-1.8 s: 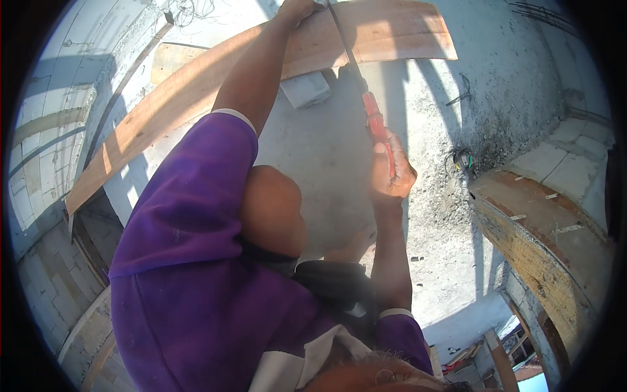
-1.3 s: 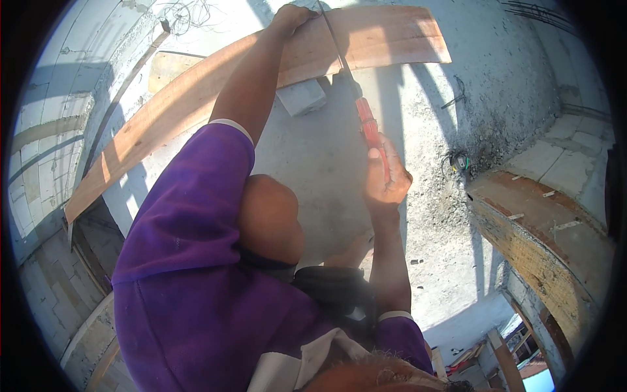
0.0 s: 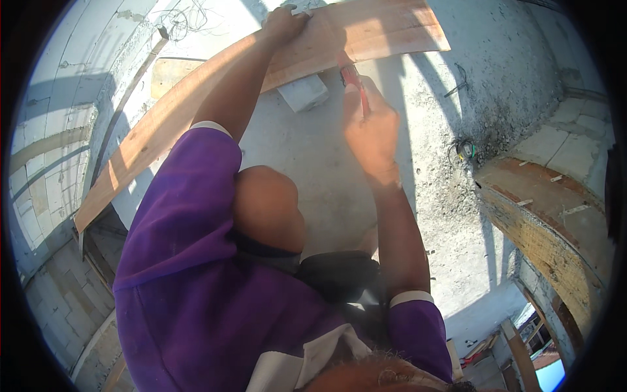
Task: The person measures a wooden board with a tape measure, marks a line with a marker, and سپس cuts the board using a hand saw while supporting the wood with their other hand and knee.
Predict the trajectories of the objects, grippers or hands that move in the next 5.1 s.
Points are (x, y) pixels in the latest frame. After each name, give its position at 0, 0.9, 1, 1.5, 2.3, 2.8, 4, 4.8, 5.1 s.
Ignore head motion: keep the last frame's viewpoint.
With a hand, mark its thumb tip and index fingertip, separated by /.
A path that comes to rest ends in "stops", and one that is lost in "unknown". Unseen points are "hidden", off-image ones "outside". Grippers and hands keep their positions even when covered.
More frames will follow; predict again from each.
hand saw with red handle: (345, 61) (356, 89) (325, 87) (367, 80) (336, 29) (341, 28) (357, 82) (359, 78) (348, 56)
long plywood board: (218, 78) (214, 86) (214, 83) (191, 102) (217, 81) (218, 84) hidden hidden (215, 81)
left hand: (309, 18)/(294, 16) (310, 43)/(283, 20) (309, 42)/(283, 19) (308, 39)/(286, 20) (302, 50)/(273, 27) (300, 48)/(272, 26) unknown
right hand: (353, 93)/(355, 84) (374, 146)/(379, 128) (351, 143)/(358, 124) (405, 137)/(407, 125) (360, 65)/(358, 54) (362, 60)/(365, 54) (370, 141)/(377, 121) (379, 113)/(378, 98) (365, 100)/(369, 83)

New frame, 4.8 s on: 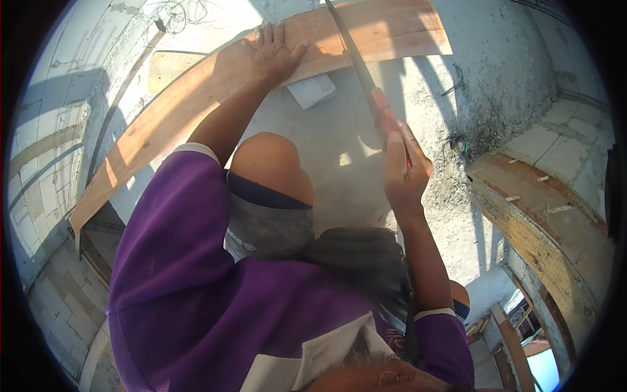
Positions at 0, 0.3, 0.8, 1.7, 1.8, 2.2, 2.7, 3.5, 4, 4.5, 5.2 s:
hand saw with red handle: (370, 86) (361, 65) (349, 31) (359, 55) (364, 67) (342, 24) (373, 86) (349, 35) (344, 29) (345, 33) (371, 93)
right hand: (388, 121)/(387, 105) (376, 107)/(379, 91) (358, 47)/(354, 42) (380, 95)/(378, 82) (385, 113)/(383, 98) (360, 40)/(353, 42) (393, 121)/(391, 103) (366, 60)/(367, 51) (366, 59)/(366, 53) (363, 61)/(367, 55) (392, 132)/(392, 114)

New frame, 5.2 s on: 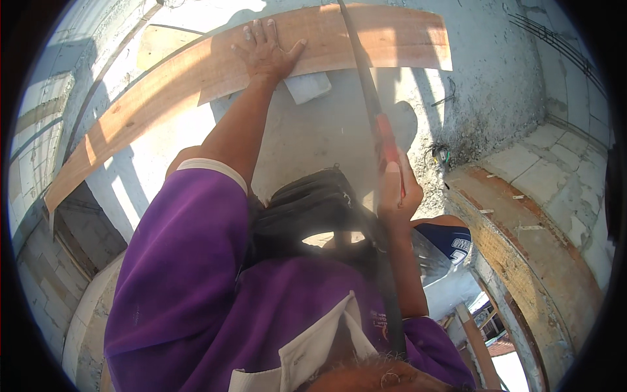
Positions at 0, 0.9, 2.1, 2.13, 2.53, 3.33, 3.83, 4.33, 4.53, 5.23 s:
hand saw with red handle: (372, 103) (360, 51) (372, 92) (368, 71) (358, 33) (362, 66) (379, 126) (377, 118) (363, 56) (373, 104)
long plywood board: hidden hidden hidden hidden (212, 60) (218, 81) stops
right hand: (387, 143)/(389, 125) (373, 94)/(371, 86) (390, 113)/(385, 100) (389, 104)/(383, 95) (369, 61)/(361, 45) (366, 94)/(370, 84) (391, 169)/(389, 154) (389, 168)/(390, 152) (380, 85)/(379, 77) (389, 147)/(388, 130)

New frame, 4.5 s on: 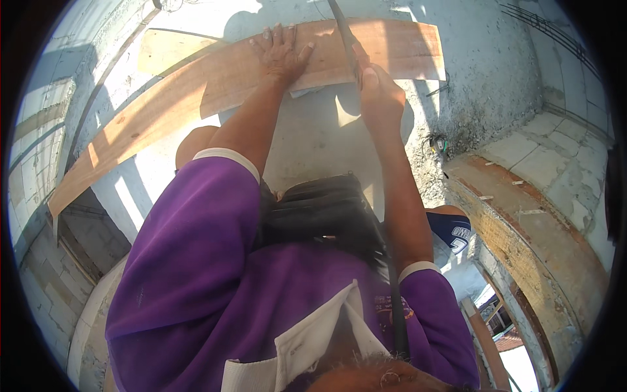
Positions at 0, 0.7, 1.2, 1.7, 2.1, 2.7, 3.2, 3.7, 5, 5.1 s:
hand saw with red handle: (353, 47) (364, 92) (362, 92) (364, 101) (353, 57) (365, 105) (362, 102) (370, 119) (350, 47) (362, 79)
right hand: (370, 73)/(370, 66) (382, 132)/(380, 116) (377, 134)/(379, 118) (379, 149)/(380, 132) (363, 87)/(365, 80) (378, 151)/(381, 133) (376, 153)/(377, 137) (386, 172)/(384, 158) (361, 70)/(360, 68) (379, 109)/(376, 98)

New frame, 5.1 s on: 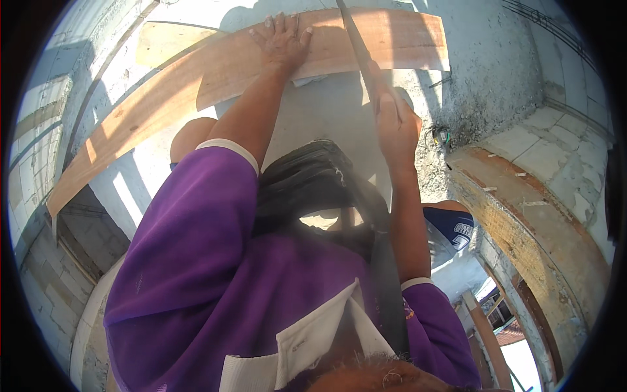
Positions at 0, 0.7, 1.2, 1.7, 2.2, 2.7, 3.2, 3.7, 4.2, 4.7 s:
hand saw with red handle: (368, 67) (379, 94) (374, 90) (371, 79) (373, 79) (373, 78) (372, 70) (378, 74) (375, 72) (364, 59)
right hand: (386, 97)/(382, 87) (396, 121)/(393, 110) (395, 122)/(391, 112) (389, 109)/(385, 97) (391, 113)/(387, 99) (389, 111)/(388, 100) (390, 104)/(384, 95) (396, 104)/(393, 95) (395, 101)/(390, 92) (378, 91)/(377, 82)

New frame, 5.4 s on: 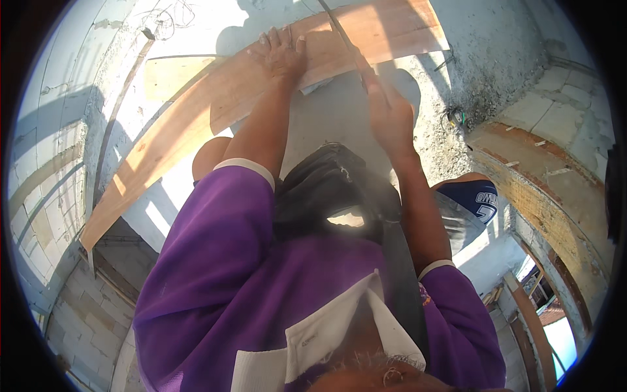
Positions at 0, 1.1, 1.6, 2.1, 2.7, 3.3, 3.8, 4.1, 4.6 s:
hand saw with red handle: (354, 53) (388, 108) (386, 114) (386, 112) (374, 85) (362, 51) (356, 46) (385, 106) (382, 102)
right hand: (373, 91)/(370, 79) (410, 156)/(405, 144) (411, 159)/(406, 142) (407, 154)/(404, 140) (398, 113)/(393, 104) (382, 75)/(383, 68) (374, 72)/(377, 66) (410, 143)/(404, 127) (406, 134)/(403, 119)

